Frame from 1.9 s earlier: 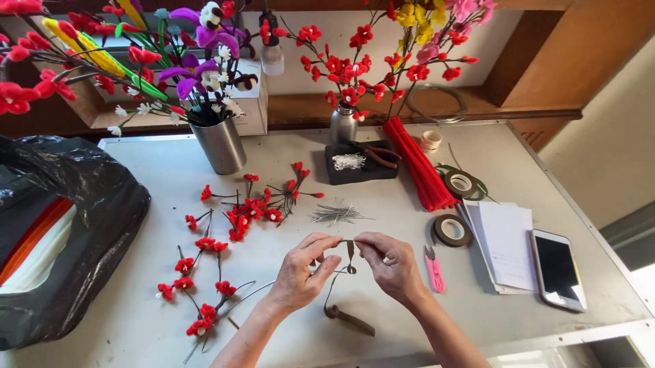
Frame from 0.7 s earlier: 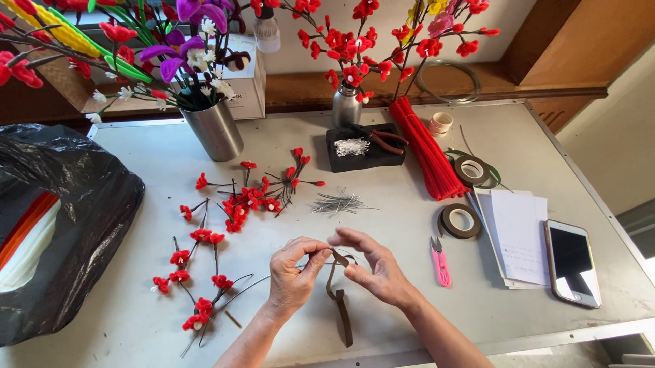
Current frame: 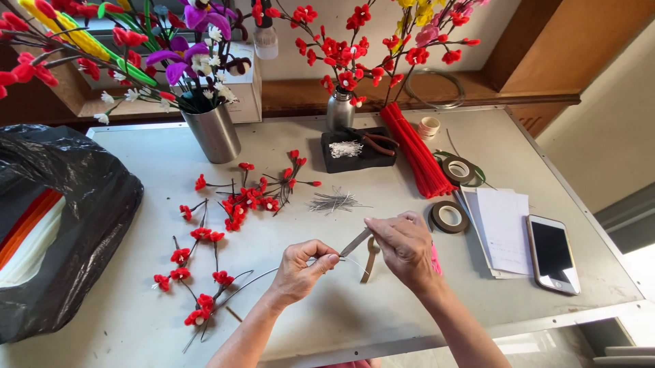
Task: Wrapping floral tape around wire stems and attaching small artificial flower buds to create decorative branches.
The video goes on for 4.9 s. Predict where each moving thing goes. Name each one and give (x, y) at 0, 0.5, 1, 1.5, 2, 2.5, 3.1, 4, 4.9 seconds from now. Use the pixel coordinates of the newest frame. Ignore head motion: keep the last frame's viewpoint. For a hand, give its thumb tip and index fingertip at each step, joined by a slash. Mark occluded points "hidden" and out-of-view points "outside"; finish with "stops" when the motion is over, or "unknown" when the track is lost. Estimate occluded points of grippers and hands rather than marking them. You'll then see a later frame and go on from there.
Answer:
brown floral tape strip: (370, 250) (342, 276) (368, 305) (392, 341) (365, 286) (365, 313) (352, 294) (346, 294) (347, 288)
short thin wire stem: (337, 257) (323, 242) (345, 260) (366, 304) (351, 263) (337, 244) stops
left hand: (337, 257)/(336, 262) (320, 242)/(322, 246) (343, 257)/(342, 262) (350, 300)/(347, 308) (343, 263)/(344, 273) (334, 242)/(333, 250) (337, 246)/(336, 249) (340, 242)/(334, 244) (339, 243)/(336, 243)
right hand: (373, 230)/(366, 222) (368, 319)/(350, 309) outside/(445, 343) (375, 285)/(367, 282) (386, 322)/(367, 306) unknown

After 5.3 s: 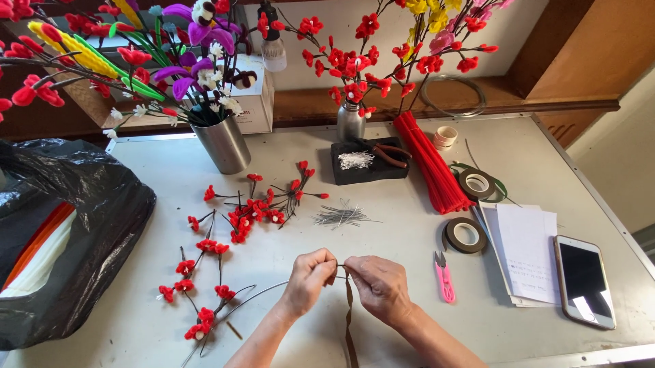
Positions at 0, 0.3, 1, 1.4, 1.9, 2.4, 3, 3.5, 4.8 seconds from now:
left hand: (330, 265)/(329, 277) (322, 251)/(334, 257) (337, 260)/(334, 276) (330, 252)/(331, 253) (339, 256)/(341, 270) (323, 246)/(330, 245) (340, 254)/(332, 271) (340, 258)/(337, 245) (348, 261)/(348, 259)

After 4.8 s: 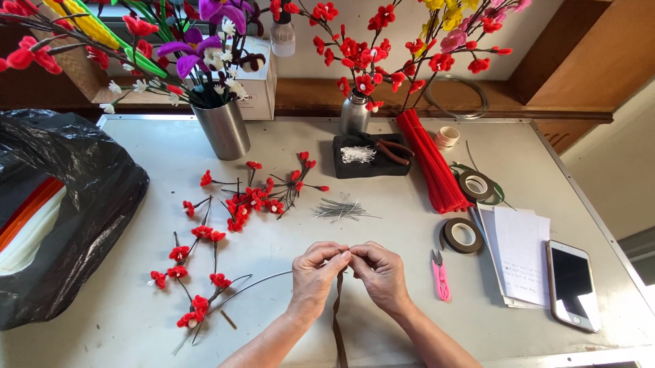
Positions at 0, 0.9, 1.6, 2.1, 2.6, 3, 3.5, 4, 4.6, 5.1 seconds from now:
brown floral tape strip: (336, 315) (322, 317) (335, 318) (326, 318) (324, 319) (323, 323) (329, 319) (346, 324) (335, 322) (327, 325)
left hand: (347, 256)/(347, 253) (338, 254)/(338, 248) (342, 253)/(343, 253) (343, 258)/(342, 261) (344, 254)/(343, 252) (341, 268)/(344, 268) (343, 255)/(345, 254) (349, 257)/(349, 256) (336, 248)/(337, 250) (341, 254)/(342, 251)
right hand: (347, 257)/(345, 258) (347, 267)/(344, 272) (349, 262)/(349, 262) (349, 272)/(344, 275) (345, 260)/(344, 263) (347, 279)/(349, 287) (344, 263)/(341, 267) (356, 255)/(352, 261) (349, 260)/(347, 262) (348, 262)/(342, 264)

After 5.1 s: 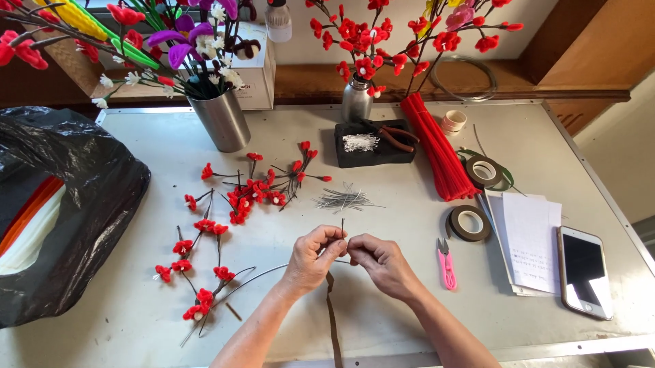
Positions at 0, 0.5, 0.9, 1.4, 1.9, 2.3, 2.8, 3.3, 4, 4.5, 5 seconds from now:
brown floral tape strip: (332, 315) (332, 311) (337, 314) (341, 314) (344, 315) (338, 317) (334, 321) (330, 327) (344, 328) (317, 318) (340, 308)
short thin wire stem: (343, 231) (338, 240) (347, 244) (340, 240) (343, 237) (345, 241) (342, 242) (345, 251) (365, 262) (376, 253) (412, 234)
left hand: (344, 244)/(345, 241) (346, 249)/(348, 251) (346, 247)/(347, 247) (346, 250)/(346, 252) (348, 247)/(350, 242) (341, 241)/(344, 243) (346, 247)/(346, 253) (348, 252)/(349, 258) (358, 272)/(362, 279) (360, 273)/(361, 274) outside/(264, 344)
right hand: (351, 252)/(346, 254) (352, 255)/(348, 257) (351, 255)/(348, 258) (355, 256)/(352, 262) (356, 250)/(351, 252) (349, 246)/(346, 251) (356, 248)/(353, 239) (346, 250)/(351, 250) (370, 253)/(366, 261) (387, 242)/(381, 252) (416, 228)/(407, 235)

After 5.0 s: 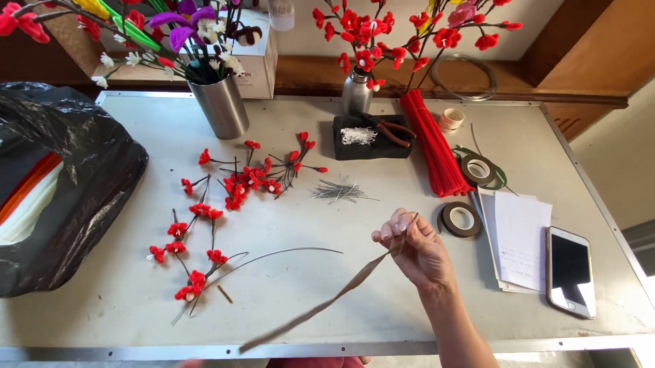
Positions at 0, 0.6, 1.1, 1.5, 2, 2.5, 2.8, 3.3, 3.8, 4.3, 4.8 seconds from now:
brown floral tape strip: (333, 298) (330, 287) (334, 270) (332, 286) (333, 245) (327, 263) (338, 297) (307, 304) (298, 301) (327, 280) (327, 287)
short thin wire stem: (407, 229) (373, 216) (356, 221) (365, 226) (356, 218) (352, 226) (356, 244) (348, 220) (354, 226) (358, 223) (354, 217)
left hand: (245, 357)/(257, 332) (373, 251)/(372, 223) (361, 242)/(360, 242) (353, 243)/(360, 247) (343, 229)/(344, 233) (348, 231)/(349, 233) (353, 250)/(358, 255) (337, 223)/(338, 227) (352, 234)/(352, 236) (356, 249)/(355, 251) (345, 228)/(347, 233)
right hand: (411, 223)/(402, 230) (378, 216)/(376, 223) (361, 223)/(358, 232) (367, 229)/(360, 235) (353, 226)/(354, 225) (353, 219)/(354, 224) (362, 239)/(355, 238) (359, 216)/(360, 221) (354, 219)/(355, 221) (356, 228)/(350, 229) (353, 217)/(353, 219)

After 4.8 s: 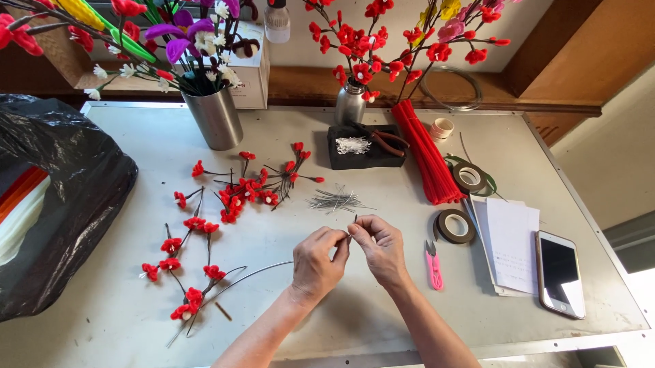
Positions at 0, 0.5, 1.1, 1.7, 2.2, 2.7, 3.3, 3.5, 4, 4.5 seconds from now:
brown floral tape strip: (328, 299) (329, 306) (327, 310) (335, 300) (338, 299) (338, 298) (340, 305) (340, 305) (342, 310) (356, 327)
short thin wire stem: (352, 227) (348, 236) (356, 233) (352, 224) (351, 240) (347, 231) (356, 222) (356, 225) (369, 238) (384, 282)
left hand: (344, 237)/(345, 243) (351, 242)/(351, 247) (353, 243)/(355, 245) (350, 239)/(351, 239) (353, 254)/(354, 251) (353, 240)/(353, 237) (347, 238)/(349, 237) (345, 236)/(347, 237) (352, 262)/(355, 268) unknown
right hand: (350, 227)/(351, 228) (350, 234)/(346, 223) (360, 222)/(359, 222) (351, 229)/(352, 226) (352, 237)/(347, 245) (350, 231)/(352, 230) (354, 228)/(350, 224) (350, 228)/(350, 224) (370, 238)/(364, 239) (383, 278)/(376, 281)

